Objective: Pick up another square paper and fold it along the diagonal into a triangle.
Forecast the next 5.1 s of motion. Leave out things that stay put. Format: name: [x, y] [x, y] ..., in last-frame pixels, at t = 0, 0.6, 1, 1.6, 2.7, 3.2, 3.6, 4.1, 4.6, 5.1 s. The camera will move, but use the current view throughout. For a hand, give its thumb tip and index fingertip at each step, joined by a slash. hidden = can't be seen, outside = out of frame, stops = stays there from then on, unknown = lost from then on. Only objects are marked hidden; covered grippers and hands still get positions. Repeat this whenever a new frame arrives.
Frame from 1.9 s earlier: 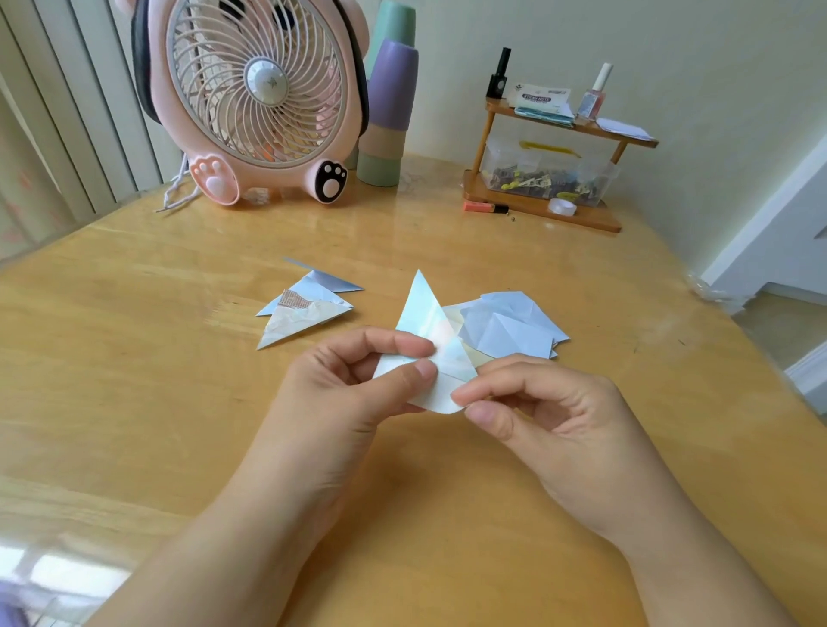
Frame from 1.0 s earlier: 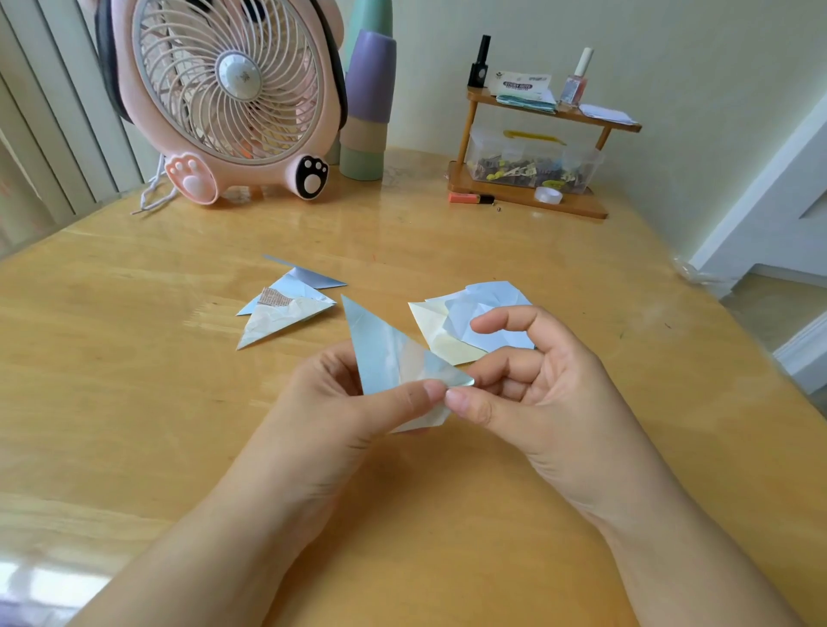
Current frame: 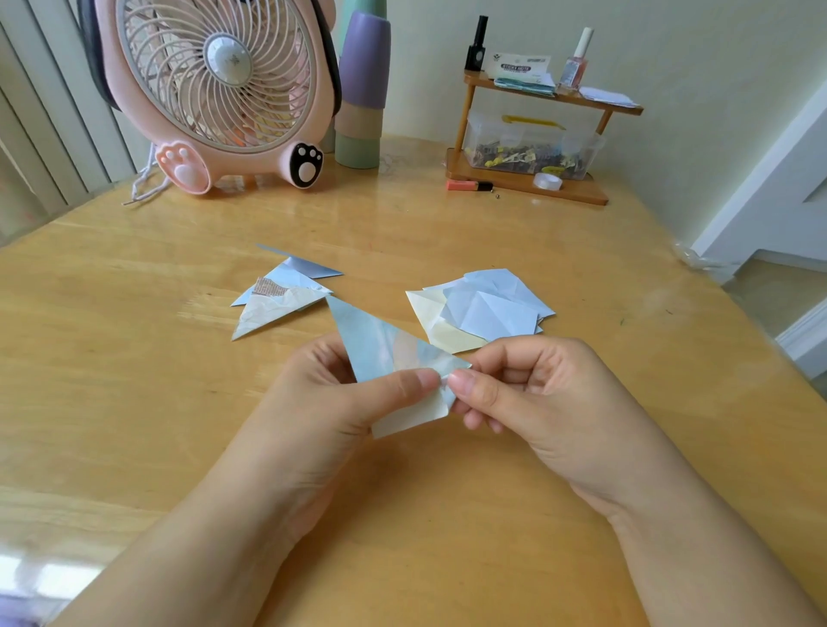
light blue patterned folded paper: [394, 365] [392, 375] [392, 376] [388, 374] [382, 374] [390, 381] [393, 440] [389, 429] [388, 427] [379, 426]
left hand: [441, 387]/[449, 365] [447, 399]/[452, 391] [449, 408]/[438, 408] [435, 386]/[456, 373] [436, 391]/[432, 382] [437, 403]/[403, 374] [381, 406]/[307, 342] [442, 526]/[428, 477] [432, 527]/[421, 475] [425, 523]/[423, 474]
right hand: [451, 382]/[445, 401] [449, 389]/[447, 401] [444, 394]/[458, 416] [428, 389]/[456, 412] [447, 386]/[449, 404] [433, 387]/[454, 399] [427, 419]/[438, 437] [445, 414]/[459, 422] [435, 429]/[443, 438] [433, 451]/[440, 462]

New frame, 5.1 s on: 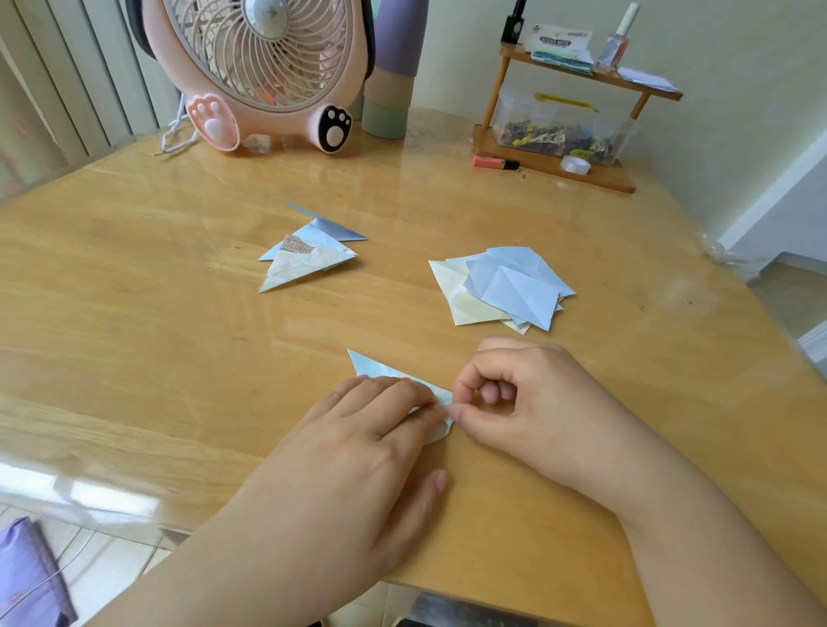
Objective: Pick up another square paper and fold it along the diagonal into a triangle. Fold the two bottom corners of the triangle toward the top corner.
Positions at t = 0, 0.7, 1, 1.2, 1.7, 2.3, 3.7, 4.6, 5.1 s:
light blue patterned folded paper: [401, 383] [413, 412] [403, 393] [389, 389] [394, 394] [401, 387] [398, 423] [294, 247] [300, 262]
pale blue creased square paper: [514, 291] [514, 291] [514, 291] [514, 291] [514, 291] [514, 291] [514, 291] [510, 289] [497, 283]
left hand: [442, 474]/[439, 432] [430, 452]/[422, 401] [401, 424]/[386, 435] [379, 404]/[363, 416] [380, 394]/[394, 364] [401, 378]/[438, 304] [424, 482]/[402, 396] [309, 262]/[303, 226] [469, 318]/[499, 265]
right hand: [450, 411]/[458, 420] [455, 423]/[447, 402] [437, 399]/[442, 405] [426, 392]/[443, 392] [443, 392]/[457, 401] [432, 392]/[433, 387] [417, 427]/[425, 434] [505, 307]/[529, 264] [499, 313]/[491, 330]

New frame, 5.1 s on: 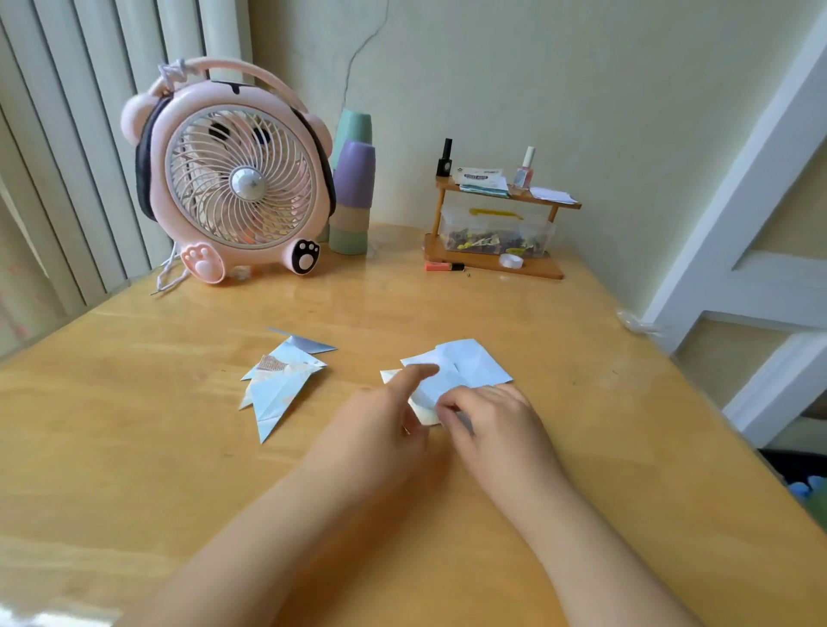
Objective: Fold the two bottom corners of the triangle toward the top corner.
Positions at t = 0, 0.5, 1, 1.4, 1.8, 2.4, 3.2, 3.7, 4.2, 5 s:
pale blue creased square paper: [442, 381] [430, 339] [464, 357] [442, 364] [443, 359] [410, 363] [404, 363] [410, 411] stops
left hand: [421, 414]/[440, 368] [398, 394]/[414, 352] [420, 418]/[435, 346] [405, 398]/[409, 369] [397, 394]/[405, 360] [426, 411]/[426, 364] [415, 391]/[385, 404] [430, 423]/[424, 352] [428, 410]/[429, 382] [444, 409]/[429, 387]
right hand: [447, 406]/[443, 421] [450, 397]/[460, 341] [465, 400]/[457, 363] [449, 411]/[447, 383] [441, 416]/[442, 366] [466, 385]/[452, 379] [443, 386]/[454, 391] [441, 397]/[466, 376] [457, 388]/[446, 403] [458, 391]/[447, 413]

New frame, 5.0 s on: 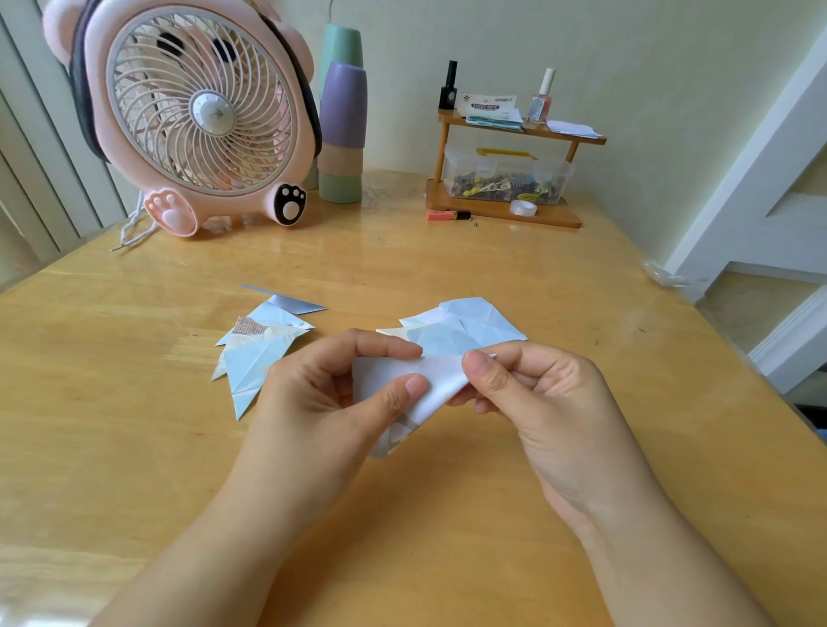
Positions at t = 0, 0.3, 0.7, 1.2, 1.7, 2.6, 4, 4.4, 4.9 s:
pale blue creased square paper: [403, 392] [404, 393] [400, 389] [410, 393] [411, 396] [415, 403] [388, 489] [386, 489] [380, 496]
left hand: [451, 382]/[431, 355] [435, 386]/[432, 352] [422, 382]/[423, 348] [424, 383]/[424, 339] [420, 382]/[430, 355] [426, 384]/[432, 357] [383, 470]/[374, 484] [376, 481]/[370, 499] [376, 479]/[375, 490]
right hand: [468, 360]/[455, 386] [475, 356]/[451, 378] [487, 326]/[454, 359] [464, 363]/[460, 390] [468, 362]/[464, 393] [449, 363]/[463, 399] [413, 436]/[435, 435] [424, 444]/[440, 447] [399, 473]/[418, 477]

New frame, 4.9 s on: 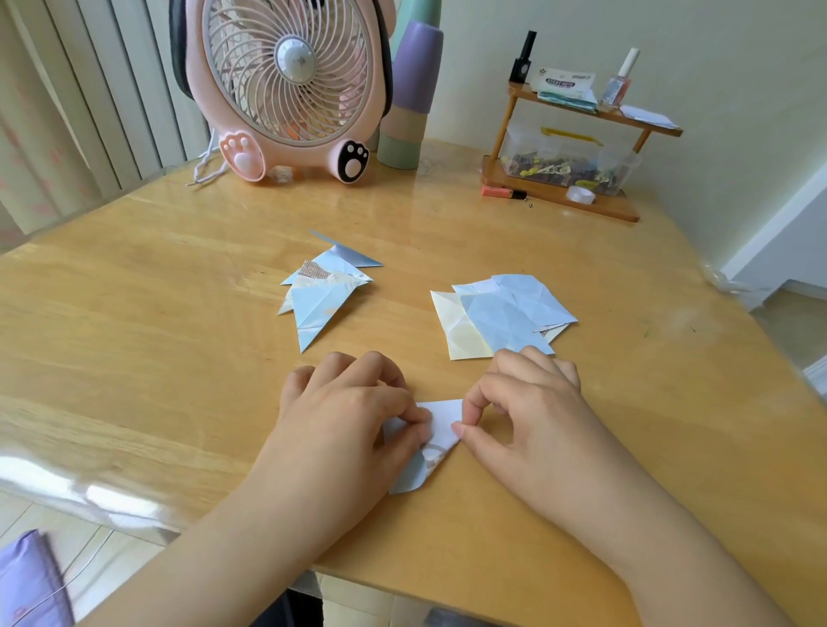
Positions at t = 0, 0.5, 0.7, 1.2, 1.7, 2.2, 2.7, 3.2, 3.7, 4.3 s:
pale blue creased square paper: [430, 438] [418, 447] [417, 448] [426, 438] [427, 447] [420, 412] [420, 419] [424, 421] [418, 418] [437, 453]
left hand: [432, 421]/[424, 434] [430, 426]/[428, 431] [429, 426]/[427, 434] [431, 427]/[416, 380] [438, 427]/[420, 407] [433, 382]/[420, 368] [436, 400]/[426, 380] [430, 409]/[426, 386] [421, 399]/[415, 376] [401, 453]/[407, 450]
right hand: [450, 421]/[468, 427] [426, 473]/[441, 475] [426, 471]/[441, 474] [481, 386]/[488, 381] [452, 424]/[462, 401] [440, 373]/[460, 407] [452, 371]/[463, 394] [464, 357]/[473, 384] [433, 386]/[442, 415] [425, 414]/[467, 434]

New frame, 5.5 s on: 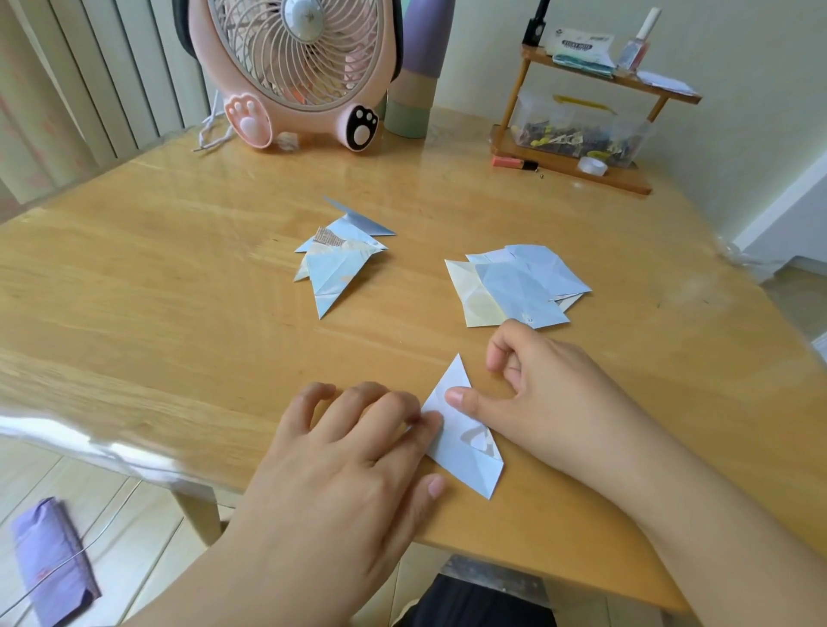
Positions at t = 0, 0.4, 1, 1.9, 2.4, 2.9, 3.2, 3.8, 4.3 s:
left hand: [430, 466]/[420, 423] [433, 471]/[425, 428] [427, 470]/[426, 425] [429, 470]/[427, 429] [435, 428]/[418, 440] [456, 427]/[444, 417] [474, 435]/[457, 410] [447, 407]/[464, 392] [448, 417]/[459, 415]
right hand: [443, 390]/[495, 370] [461, 391]/[477, 395] [452, 350]/[468, 353] [460, 405]/[480, 419] [479, 409]/[489, 419] [479, 409]/[499, 418] [481, 422]/[496, 428] [483, 427]/[501, 429] [438, 521]/[429, 420]

